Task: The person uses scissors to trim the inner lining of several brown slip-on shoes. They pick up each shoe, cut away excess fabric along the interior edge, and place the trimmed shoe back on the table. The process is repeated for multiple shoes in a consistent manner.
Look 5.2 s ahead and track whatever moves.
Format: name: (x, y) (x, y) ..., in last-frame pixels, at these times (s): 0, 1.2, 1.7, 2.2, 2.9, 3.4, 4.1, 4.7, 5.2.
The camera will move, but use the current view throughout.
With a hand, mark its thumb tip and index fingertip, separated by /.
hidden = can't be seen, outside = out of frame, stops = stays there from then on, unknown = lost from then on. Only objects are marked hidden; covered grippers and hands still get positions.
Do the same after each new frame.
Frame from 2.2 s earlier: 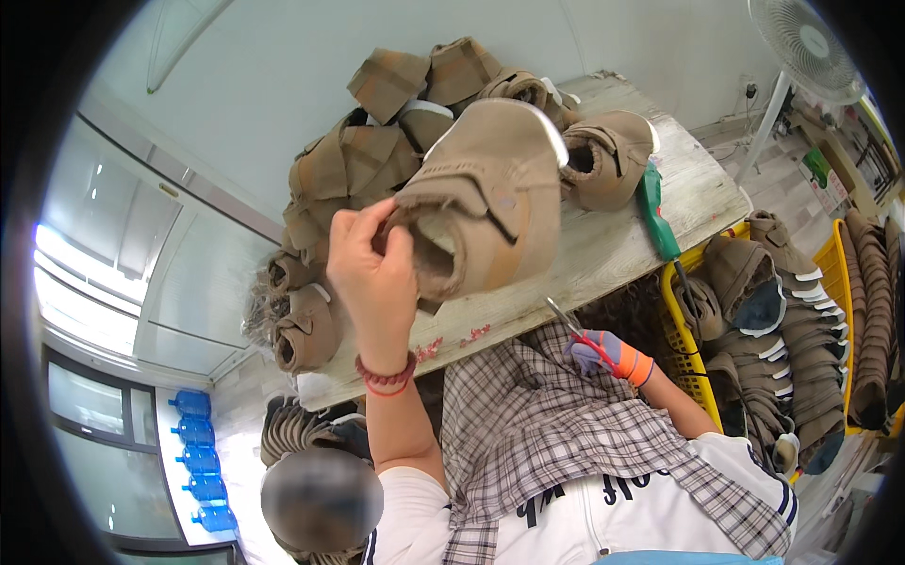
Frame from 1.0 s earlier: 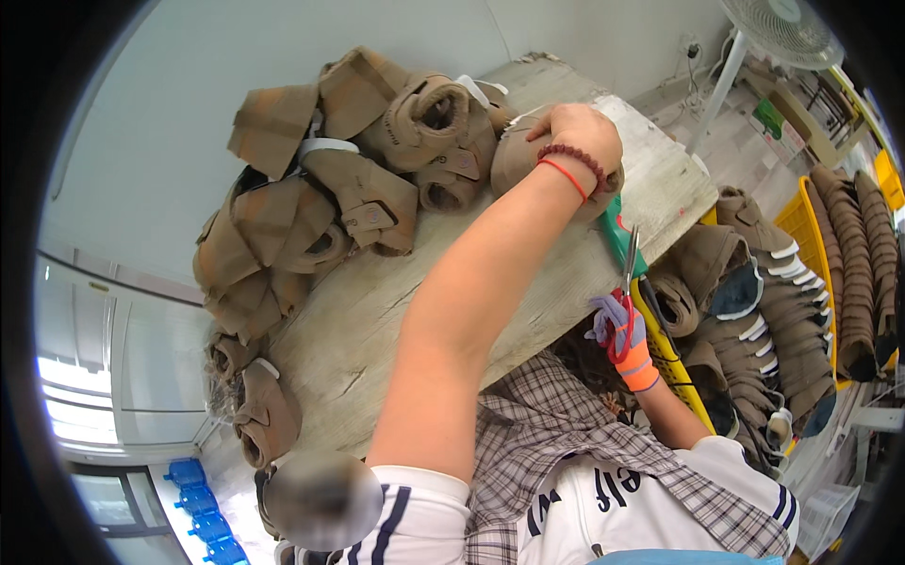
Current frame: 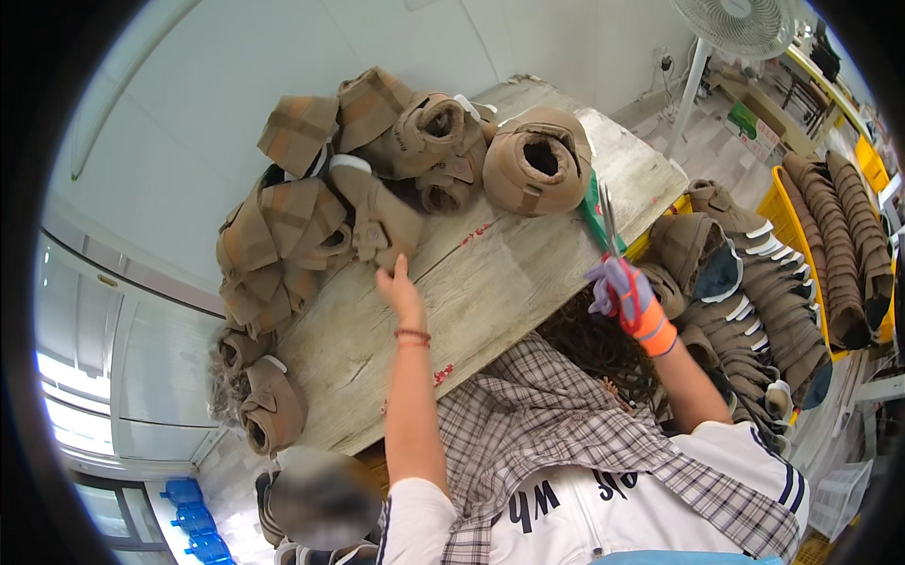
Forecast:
red-handled scissors: (614, 254) (603, 198) (619, 250) (543, 353) (511, 386) (469, 440) (460, 453) (470, 436) (462, 451)
brown fleece-lined shoe upper: (537, 162) (544, 167) (519, 145) (439, 334) (417, 401) (445, 444) stops
brown fleece-lined shoe upper: (376, 215) (372, 246) stops
left hand: (400, 256)/(400, 263) (515, 145)/(518, 132) (444, 123)/(458, 97) (377, 338)/(378, 317) (382, 448)/(376, 434) (431, 478)/(426, 471) (443, 485)/(428, 477) stops
right hand: (608, 260)/(591, 279) (603, 209)/(604, 235) (620, 258)/(595, 279) (524, 353)/(527, 334) (523, 395)/(521, 380) (495, 437)/(485, 419) (477, 450)/(474, 433) (488, 429)/(486, 413) (479, 447)/(478, 431)

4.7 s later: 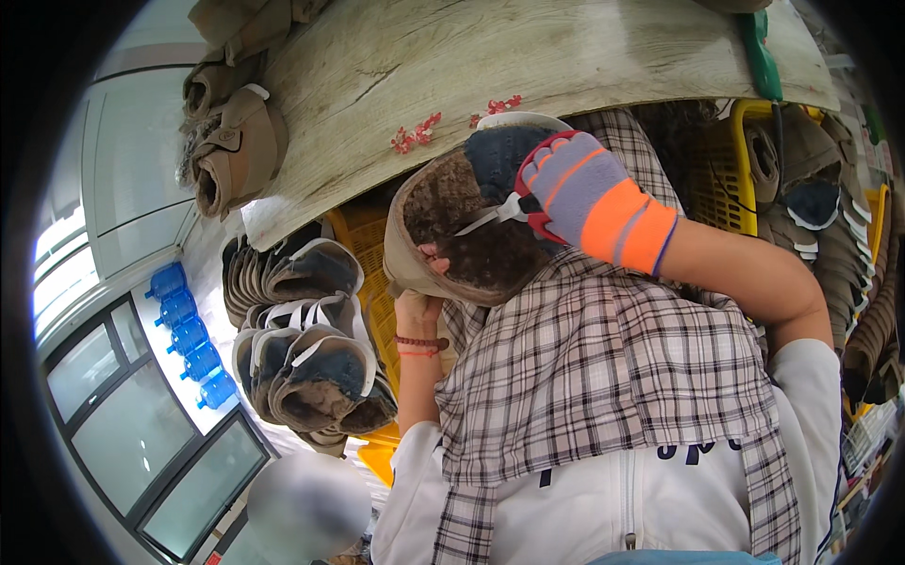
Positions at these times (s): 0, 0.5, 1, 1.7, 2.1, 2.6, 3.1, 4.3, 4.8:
red-handled scissors: (512, 209) (491, 227) (467, 234) (579, 183) (595, 165) (498, 107) (461, 148) (622, 155) (561, 121)
brown fleece-lined shoe upper: (478, 215) (475, 214) (473, 213) (486, 213) (482, 215) (482, 215) (482, 215) (482, 215) (448, 224)
brown fleece-lined shoe upper: (238, 153) (238, 153) (238, 153) (238, 153) (226, 164) (317, 118) (429, 131) (591, 124) (539, 186)
left hand: (445, 268)/(427, 249) (441, 265)/(425, 248) (444, 266)/(428, 251) (392, 235)/(380, 218) (205, 208)/(195, 210) (248, 267)/(252, 228) (325, 250)/(336, 198) (351, 259)/(356, 238) (441, 221)/(460, 190)
right hand: (540, 208)/(545, 185) (517, 230)/(522, 206) (511, 221)/(513, 212) (596, 203)/(602, 173) (604, 191)/(621, 160) (546, 124)/(544, 74) (500, 146)/(511, 105) (556, 176)/(575, 131) (528, 183)/(520, 153)

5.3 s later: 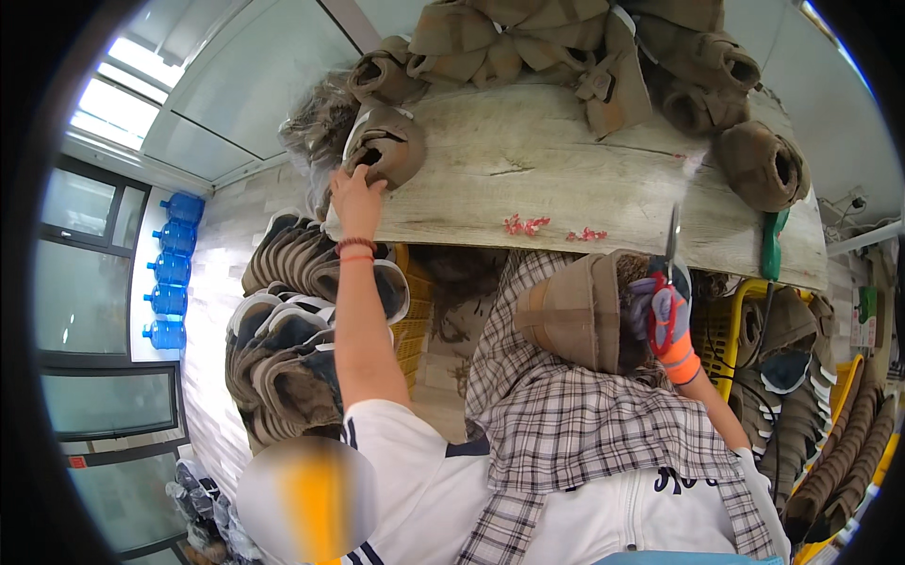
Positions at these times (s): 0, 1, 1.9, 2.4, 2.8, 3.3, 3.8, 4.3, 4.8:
red-handled scissors: (666, 275) (568, 222) (739, 232) (657, 275) (696, 285) (719, 263) (576, 231) (555, 228) (637, 198)
brown fleece-lined shoe upper: (540, 311) (540, 311) (540, 311) (570, 297) (586, 291) stops
brown fleece-lined shoe upper: (594, 311) (594, 311) (594, 311) (597, 306) (617, 299) stops
brown fleece-lined shoe upper: (385, 150) (549, 212) (724, 248) (671, 317) (680, 312) stops
brown fleece-lined shoe upper: (615, 85) (615, 85) (615, 85) (615, 85) (615, 85) (594, 141) (534, 192) (561, 192) (598, 183)
left hand: (377, 177)/(362, 160) (442, 245)/(457, 228) (555, 236)/(558, 206) (522, 272)/(550, 272) (536, 186)/(528, 178) (502, 151)/(513, 140) (422, 247)/(435, 225) (435, 249)/(444, 224) (454, 237)/(469, 206)
right hand: (656, 291)/(642, 295) (599, 239)/(610, 210) (675, 244)/(700, 215) (621, 300)/(621, 276) (680, 287)/(664, 291) (697, 271)/(710, 254) (596, 240)/(605, 214) (581, 234)/(589, 211) (628, 234)/(642, 201)

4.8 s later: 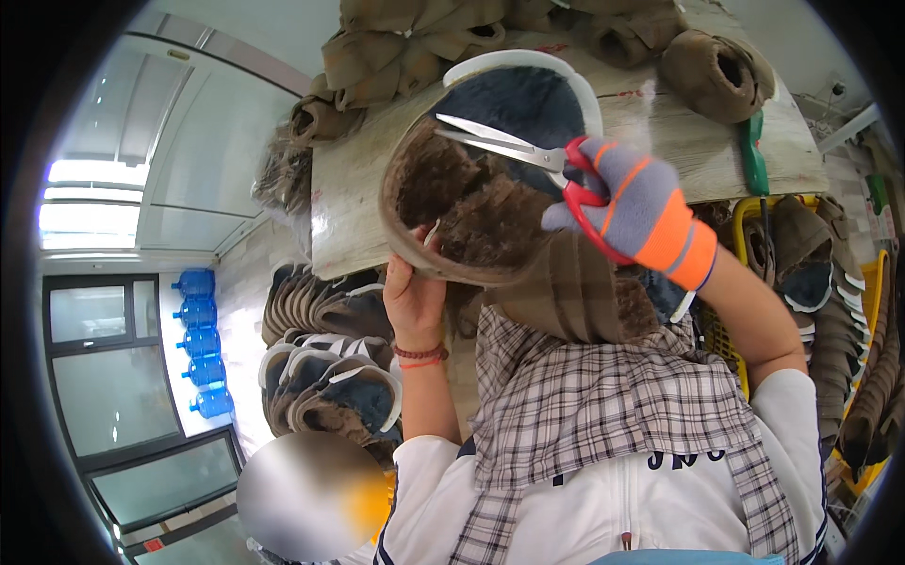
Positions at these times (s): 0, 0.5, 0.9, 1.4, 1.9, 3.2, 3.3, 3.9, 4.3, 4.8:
red-handled scissors: (554, 161) (705, 236) (639, 239) (730, 209) (718, 190) (518, 224) (527, 217) (719, 238) (696, 248) (679, 260)
brown fleece-lined shoe upper: (509, 299) (509, 299) (508, 278) (524, 303) (524, 303) (524, 303) (524, 303) (524, 303) (507, 281) (503, 295)
brown fleece-lined shoe upper: (546, 297) (546, 297) (539, 277) (553, 295) (553, 295) (553, 295) (553, 295) (553, 295) (536, 276) (535, 290)
brown fleece-lined shoe upper: (608, 299) (608, 299) (570, 274) (583, 273) (583, 273) (583, 273) (583, 273) (583, 273) (564, 273) (567, 286)
brown fleece-lined shoe upper: (484, 172) (732, 249) (636, 274) (644, 312) (644, 312) (644, 312) (644, 312) (644, 312) (603, 272) (597, 285)
brown fleece-lined shoe upper: (322, 119) (322, 119) (322, 119) (310, 119) (283, 153) (491, 214) (489, 212) (697, 216) (685, 267) (657, 274)
left hand: (400, 261)/(407, 226) (466, 275)/(478, 269) (500, 269)/(522, 259) (323, 146)/(310, 142) (263, 164)/(258, 166) (385, 277)/(402, 239) (385, 277)/(401, 239) (474, 238)/(485, 219) (479, 276)/(507, 262) (450, 262)/(450, 262)
right hand: (557, 203)/(562, 162) (664, 261)/(684, 231) (609, 268)/(603, 242) (729, 215)/(696, 220) (710, 196)/(691, 193) (551, 222)/(553, 194) (557, 219)/(560, 190) (677, 257)/(691, 220) (660, 280)/(669, 243) (666, 277)/(663, 265)

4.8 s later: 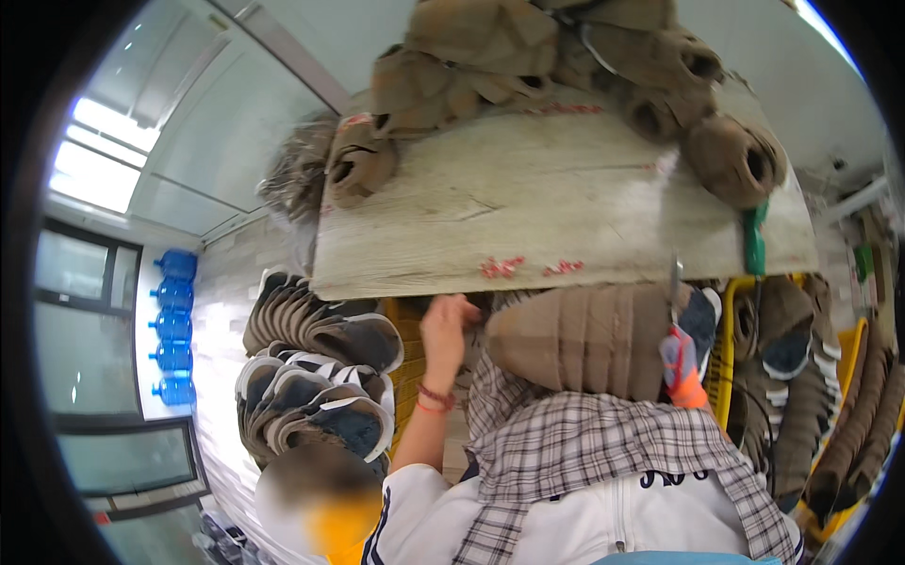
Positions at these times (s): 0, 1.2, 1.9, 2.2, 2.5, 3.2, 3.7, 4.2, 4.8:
red-handled scissors: (674, 328) (574, 272) (663, 218) (711, 265) (778, 342) (676, 267) (545, 183) (786, 221) (794, 245)
brown fleece-lined shoe upper: (509, 339) (509, 339) (509, 339) (509, 339) (509, 339) (466, 306) (419, 258) stops
brown fleece-lined shoe upper: (544, 339) (544, 339) (544, 339) (544, 339) (544, 339) (507, 300) (437, 236) (444, 232) (444, 232)
brown fleece-lined shoe upper: (574, 339) (574, 339) (574, 339) (574, 339) (574, 339) (539, 294) (455, 217) (468, 213) (468, 213)
brown fleece-lined shoe upper: (602, 339) (602, 339) (602, 339) (602, 339) (602, 339) (571, 291) (476, 201) (493, 196) (493, 196)
brown fleece-lined shoe upper: (653, 339) (673, 366) (673, 366) (673, 366) (673, 366) (620, 294) (503, 188) (523, 182) (523, 182)
brown fleece-lined shoe upper: (359, 164) (520, 231) (540, 216) (688, 240) (775, 332) (651, 271) (543, 166) (563, 159) (563, 159)
left hand: (460, 304)/(458, 304) (418, 298)/(435, 274) (435, 289)/(452, 257) (578, 274)/(589, 235) (441, 329)/(458, 319) (441, 318)/(465, 271) (394, 267)/(402, 240) (373, 267)/(368, 266) (714, 190)/(703, 165)
right hand: (662, 343)/(658, 331) (594, 279)/(599, 248) (638, 254)/(653, 221) (646, 279)/(671, 235) (742, 336)/(763, 314) (629, 310)/(612, 255) (531, 198)/(531, 179) (791, 206)/(780, 192) (777, 221)/(773, 230)

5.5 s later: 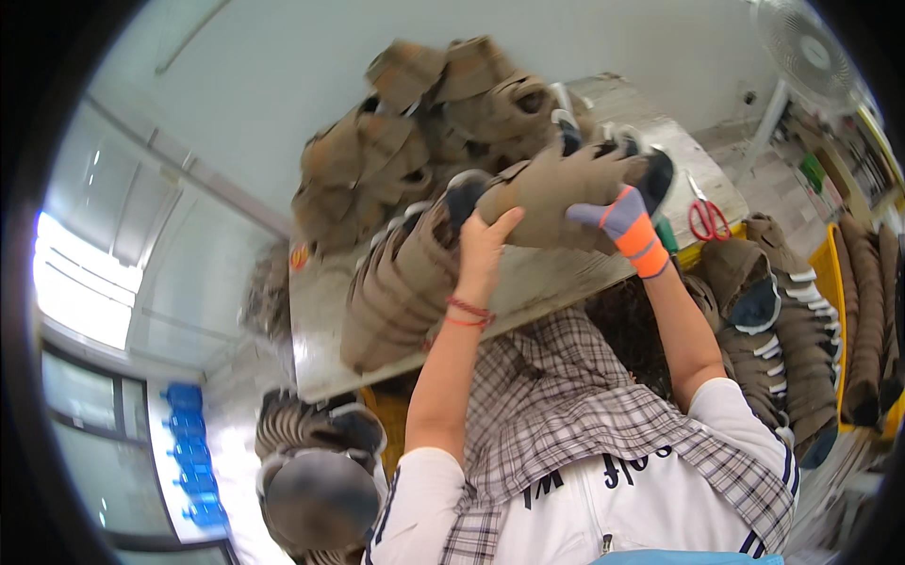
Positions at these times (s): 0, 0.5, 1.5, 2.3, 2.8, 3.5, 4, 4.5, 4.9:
red-handled scissors: (704, 212) (704, 212) (704, 212) (704, 212) (697, 200) (704, 202) (721, 186) (509, 360) (509, 361)
brown fleece-lined shoe upper: (368, 346) (369, 337) (346, 357) (282, 391) stops
brown fleece-lined shoe upper: (376, 322) (382, 314) (364, 333) (286, 368) hidden hidden hidden hidden hidden
brown fleece-lined shoe upper: (387, 301) (400, 297) (380, 313) (291, 348) hidden hidden hidden hidden hidden
brown fleece-lined shoe upper: (400, 280) (415, 280) (394, 298) (295, 331) hidden hidden hidden hidden hidden
brown fleece-lined shoe upper: (416, 260) (432, 263) (411, 282) (307, 317) hidden hidden hidden hidden hidden
brown fleece-lined shoe upper: (445, 229) (457, 230) (433, 265) (322, 305) hidden hidden hidden hidden hidden
stack of nested brown shoe uppers: (568, 195) (542, 225) (488, 247) (378, 281) (389, 278) stops
brown fleece-lined shoe upper: (346, 153) (346, 153) (346, 153) (346, 153) (345, 158) (307, 226) (467, 335) (492, 359) (495, 359)
left hand: (517, 210)/(511, 194) (359, 277)/(353, 270) (342, 360)/(350, 357) (268, 399)/(272, 401) (319, 188)/(294, 180) (274, 313)/(284, 294) (415, 406)/(423, 385) (438, 413)/(447, 396) (439, 412)/(449, 396)
right hand: (574, 210)/(574, 189) (530, 231)/(542, 219) (477, 253)/(472, 240) (388, 293)/(397, 283) (663, 192)/(681, 191) (705, 212)/(716, 214) (717, 197)/(722, 195) (533, 363)/(531, 340) (527, 364)/(527, 342)

